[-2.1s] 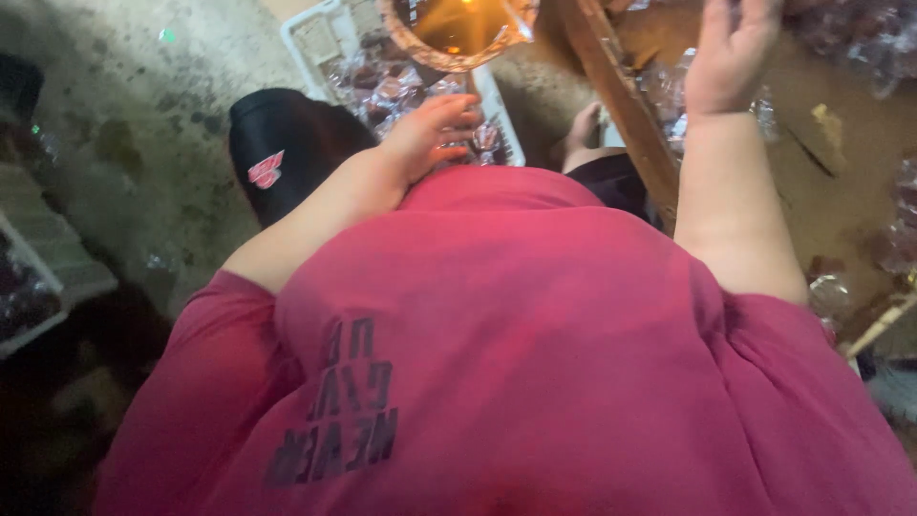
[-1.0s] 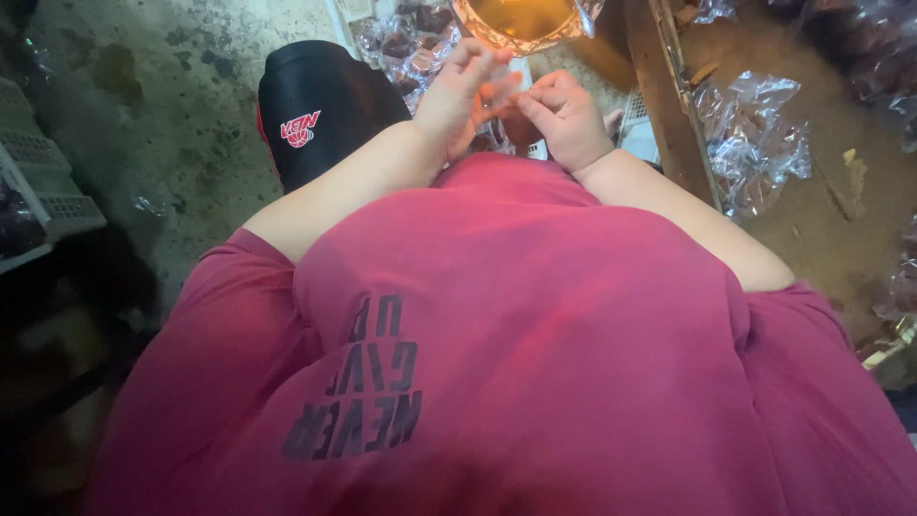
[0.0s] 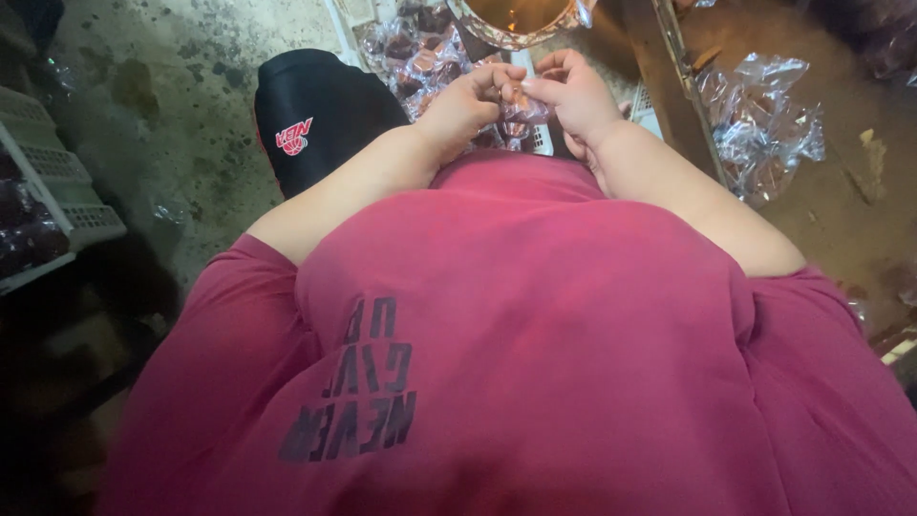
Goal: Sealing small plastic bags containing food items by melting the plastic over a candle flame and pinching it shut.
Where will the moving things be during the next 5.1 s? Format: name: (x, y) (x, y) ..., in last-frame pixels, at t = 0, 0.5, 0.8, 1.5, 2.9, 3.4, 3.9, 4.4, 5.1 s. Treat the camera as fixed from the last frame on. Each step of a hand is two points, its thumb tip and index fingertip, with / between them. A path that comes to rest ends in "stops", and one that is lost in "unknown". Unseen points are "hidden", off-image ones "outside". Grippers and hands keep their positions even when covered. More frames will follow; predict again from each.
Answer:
small clear bag of brown food: hidden hidden hidden hidden (544, 87) (519, 109) (517, 99) (535, 63) hidden
small cluster of clear food bags: (761, 122) (761, 122) (764, 105) (735, 33) (735, 33) (735, 33) (735, 33) (735, 33) hidden
left hand: (496, 118)/(507, 101) (409, 82)/(402, 57) (406, 90)/(399, 71) (456, 89)/(455, 83) (526, 95)/(523, 63) (518, 82)/(513, 92) (483, 44)/(482, 52) (515, 90)/(507, 64) (480, 97)/(470, 69)
right hand: (530, 81)/(539, 72) (547, 94)/(538, 84) (719, 79)/(762, 40) (801, 60)/(838, 29) (596, 49)/(594, 38) (529, 76)/(544, 74) (518, 78)/(518, 81) (547, 26)/(546, 50) (626, 25)/(624, 7)

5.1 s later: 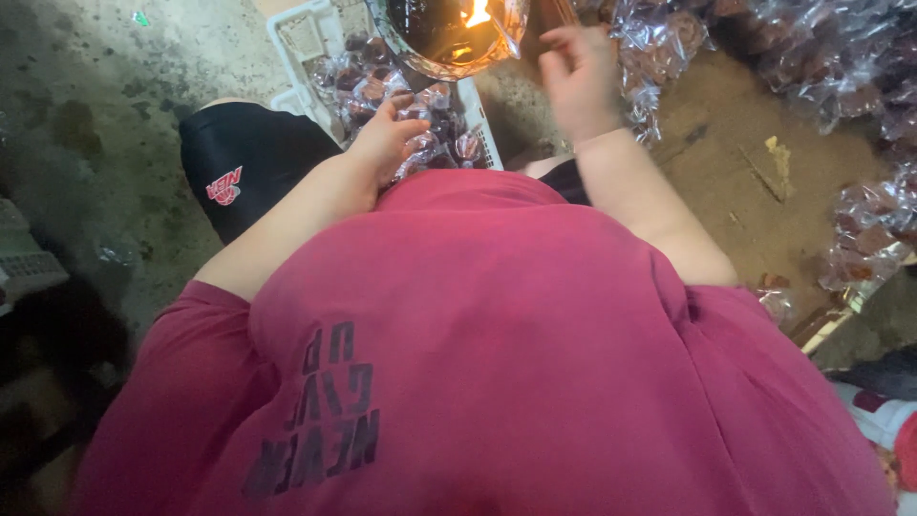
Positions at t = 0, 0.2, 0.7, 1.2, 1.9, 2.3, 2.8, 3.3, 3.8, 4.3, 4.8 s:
small clear bag of brown food: (648, 52) (651, 49) (658, 57) (476, 85) (446, 131) (467, 81) (452, 129) hidden hidden hidden hidden
small clear bag of brown food: hidden hidden hidden hidden hidden hidden hidden (640, 67) (597, 39) (450, 105) (462, 140)
left hand: (426, 126)/(415, 101) (424, 126)/(421, 109) (435, 124)/(434, 110) (456, 127)/(461, 93) (424, 88)/(423, 82) (438, 105)/(438, 89) (443, 137)/(440, 119) (429, 127)/(428, 109) (453, 116)/(458, 101) (443, 116)/(448, 94) (446, 120)/(446, 109)
right hand: (550, 58)/(546, 43) (643, 66)/(668, 26) (642, 74)/(679, 47) (487, 93)/(482, 71) (448, 105)/(447, 109) (474, 50)/(471, 65) (462, 110)/(471, 98) (616, 82)/(641, 65) (592, 50)/(602, 37) (508, 74)/(501, 77) (460, 137)/(457, 114)

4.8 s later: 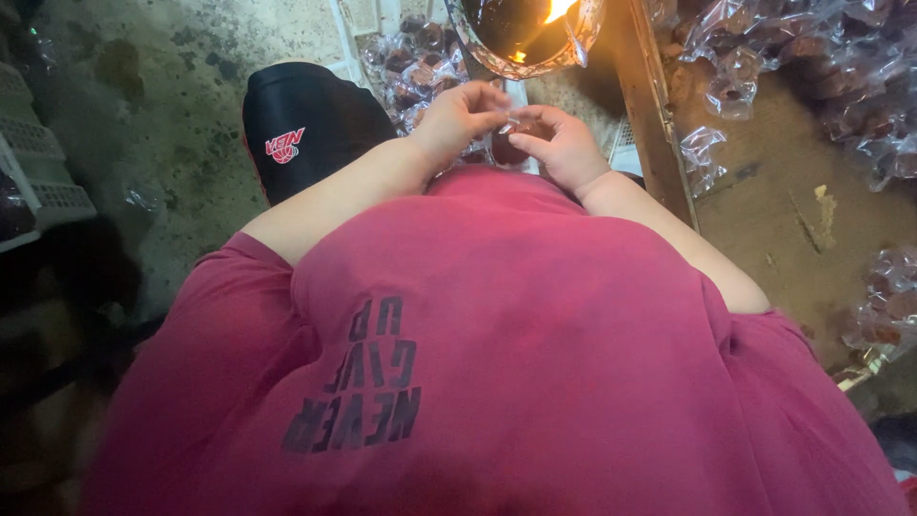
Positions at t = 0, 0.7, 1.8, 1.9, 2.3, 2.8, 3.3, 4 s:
small clear bag of brown food: (516, 139) (504, 119) (506, 127) (493, 131) hidden hidden hidden hidden
small clear bag of brown food: (732, 86) (732, 86) (732, 86) (732, 86) (753, 73) (526, 123) (508, 135) (540, 79)
left hand: (503, 116)/(505, 105) (491, 87)/(486, 81) (480, 142)/(501, 120) (477, 142)/(494, 112) (495, 127)/(500, 110) (517, 138)/(524, 96) (510, 114)/(504, 117) (485, 79)/(494, 80)
right hand: (514, 136)/(515, 112) (510, 113)/(503, 119) (538, 94)/(542, 84) (575, 72)/(578, 63) (755, 63)/(760, 59) (559, 91)/(541, 100) (526, 100)/(526, 114) (559, 51)/(550, 55)

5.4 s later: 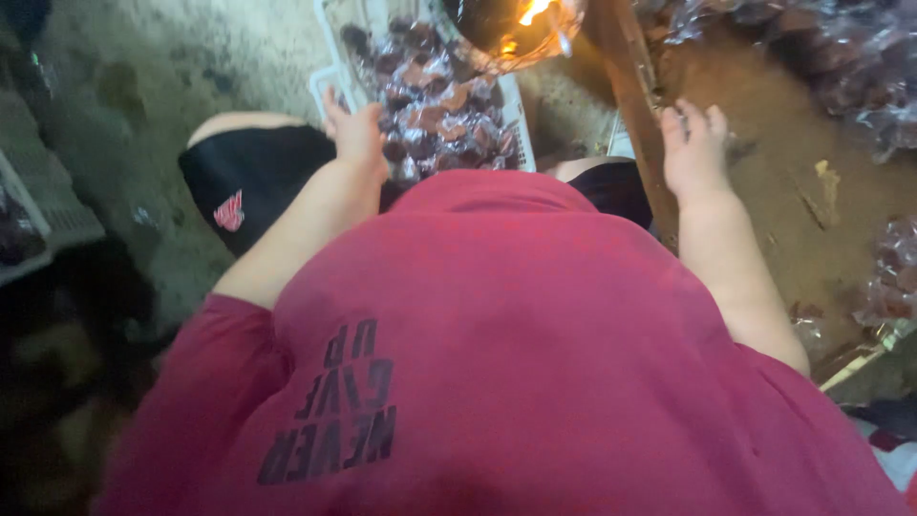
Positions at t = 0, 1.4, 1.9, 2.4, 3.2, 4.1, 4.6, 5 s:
heap of clear food bags: (817, 50) hidden hidden (809, 65) (814, 106) stops
small clear bag of brown food: hidden hidden hidden hidden hidden (534, 95) (540, 126) (534, 133)
left hand: (376, 105)/(332, 83) (356, 239)/(293, 218) (341, 248)/(282, 224) (352, 235)/(306, 208) (371, 157)/(340, 130) (537, 127)/(525, 84) (547, 139)/(545, 113) (539, 107)/(542, 112)

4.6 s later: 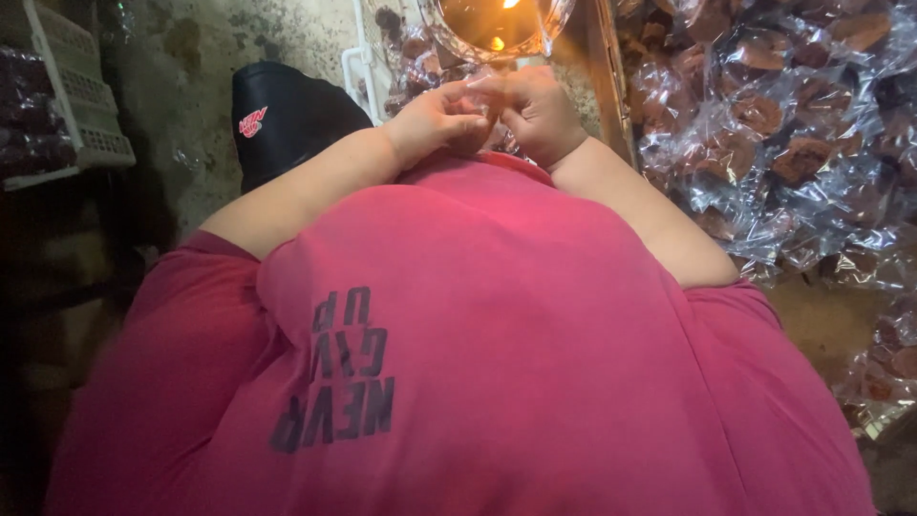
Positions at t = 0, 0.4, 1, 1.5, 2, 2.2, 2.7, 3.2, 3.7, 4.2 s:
small clear bag of brown food: (480, 112) (472, 117) (500, 79) (477, 107) (467, 93) (467, 93) hidden hidden hidden hidden
small clear bag of brown food: hidden hidden hidden hidden (691, 77) (703, 71) (627, 29) (474, 121) (502, 81) (468, 101)
left hand: (486, 126)/(492, 101) (474, 89)/(481, 96) (441, 66)/(445, 61) (465, 117)/(463, 93) (451, 109)/(448, 92) (455, 106)/(454, 92) (472, 111)/(485, 92) (478, 108)/(482, 103) (457, 85)/(454, 64) (466, 120)/(461, 94)
right hand: (498, 107)/(471, 91) (492, 83)/(495, 87) (505, 48)/(500, 63) (481, 68)/(484, 95) (572, 51)/(575, 35) (671, 67)/(703, 62) (624, 42)/(665, 9) (489, 95)/(493, 89) (500, 55)/(504, 61) (483, 69)/(494, 95)

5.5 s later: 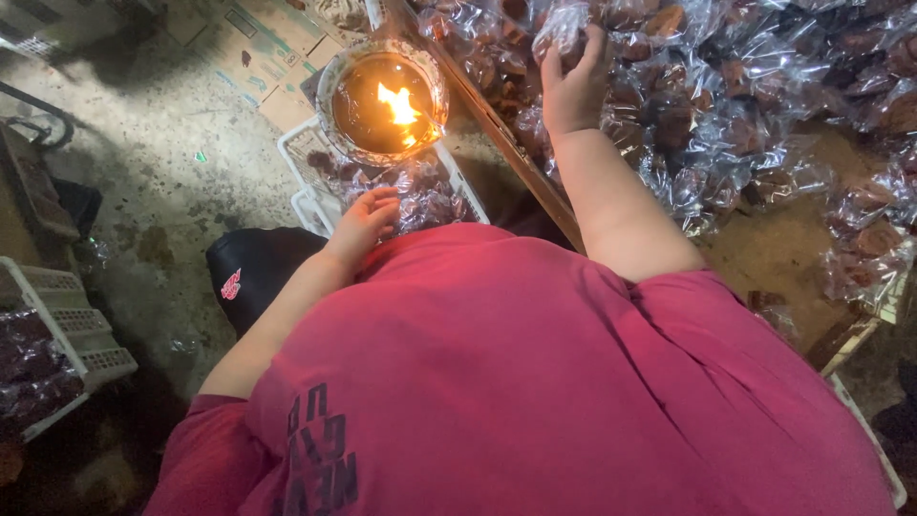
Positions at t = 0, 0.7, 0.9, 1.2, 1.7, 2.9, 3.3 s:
small clear bag of brown food: (566, 37) (418, 182) (409, 196) (415, 208) (415, 161) hidden hidden
small clear bag of brown food: hidden hidden hidden hidden (527, 90) (523, 87) (412, 202)
left hand: (397, 208)/(400, 194) (418, 203)/(409, 177) (406, 197)/(405, 184) (409, 197)/(410, 190) (365, 181)/(368, 171) (391, 209)/(389, 195) (422, 215)/(407, 188)
right hand: (554, 49)/(581, 28) (419, 196)/(419, 168) (422, 176)/(427, 181) (408, 183)/(410, 177) (413, 136)/(420, 153) (530, 68)/(525, 86) (422, 154)/(416, 172)

